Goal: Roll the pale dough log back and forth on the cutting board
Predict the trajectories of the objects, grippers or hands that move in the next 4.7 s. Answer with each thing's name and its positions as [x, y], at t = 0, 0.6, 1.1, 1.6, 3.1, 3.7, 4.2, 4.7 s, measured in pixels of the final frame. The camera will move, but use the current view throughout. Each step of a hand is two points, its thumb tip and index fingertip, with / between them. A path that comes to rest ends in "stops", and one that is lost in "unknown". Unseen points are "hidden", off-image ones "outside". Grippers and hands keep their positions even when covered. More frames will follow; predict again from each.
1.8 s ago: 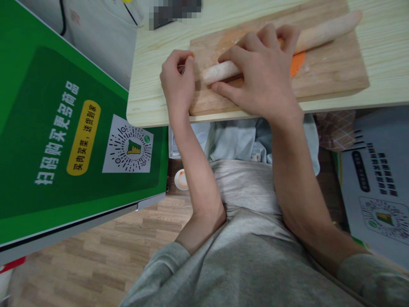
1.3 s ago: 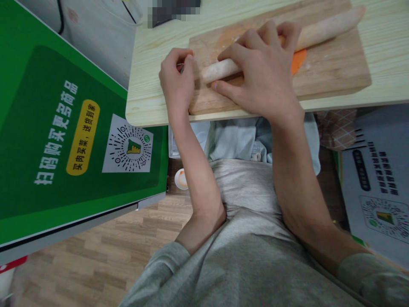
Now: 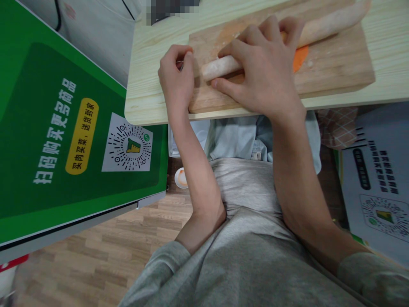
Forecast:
right hand: [209, 79]/[214, 61] [209, 79]/[212, 62] [210, 80]/[215, 62] [213, 85]/[218, 59] [209, 82]/[219, 57] [210, 82]/[221, 56] [212, 80]/[221, 56] [210, 78]/[213, 63]

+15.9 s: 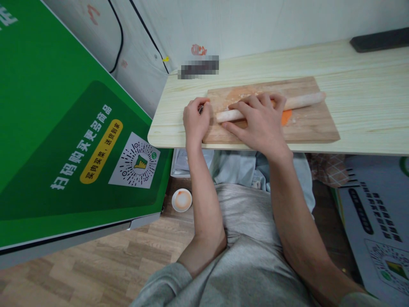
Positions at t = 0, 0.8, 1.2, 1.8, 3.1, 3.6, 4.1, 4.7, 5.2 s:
left hand: [206, 103]/[212, 101] [209, 100]/[210, 101] [209, 101]/[210, 102] [206, 102]/[209, 102] [212, 100]/[212, 102] [212, 103]/[212, 103] [213, 101]/[211, 102] [216, 102]/[215, 98] [212, 101]/[212, 102]
right hand: [221, 118]/[227, 110] [222, 118]/[228, 110] [222, 118]/[229, 111] [223, 119]/[225, 110] [222, 124]/[218, 113] [223, 124]/[221, 113] [220, 126]/[216, 115] stops

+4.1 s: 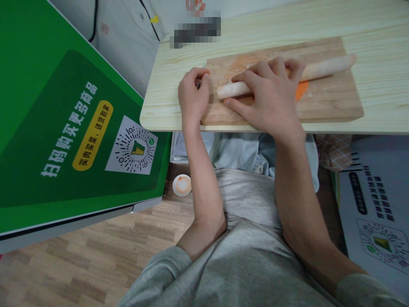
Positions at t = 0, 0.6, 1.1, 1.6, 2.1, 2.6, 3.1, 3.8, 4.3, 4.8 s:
left hand: [214, 72]/[211, 74] [217, 73]/[216, 69] [213, 72]/[213, 74] [205, 77]/[212, 75] [208, 76]/[211, 76] [203, 78]/[211, 75] [211, 72]/[211, 76] [203, 78]/[212, 75] stops
right hand: [222, 102]/[217, 90] [222, 102]/[217, 93] [222, 104]/[217, 91] [221, 102]/[217, 89] [224, 101]/[217, 85] [224, 99]/[223, 85] [225, 100]/[224, 84] [224, 100]/[221, 83] [222, 97]/[225, 83] [224, 101]/[228, 84]

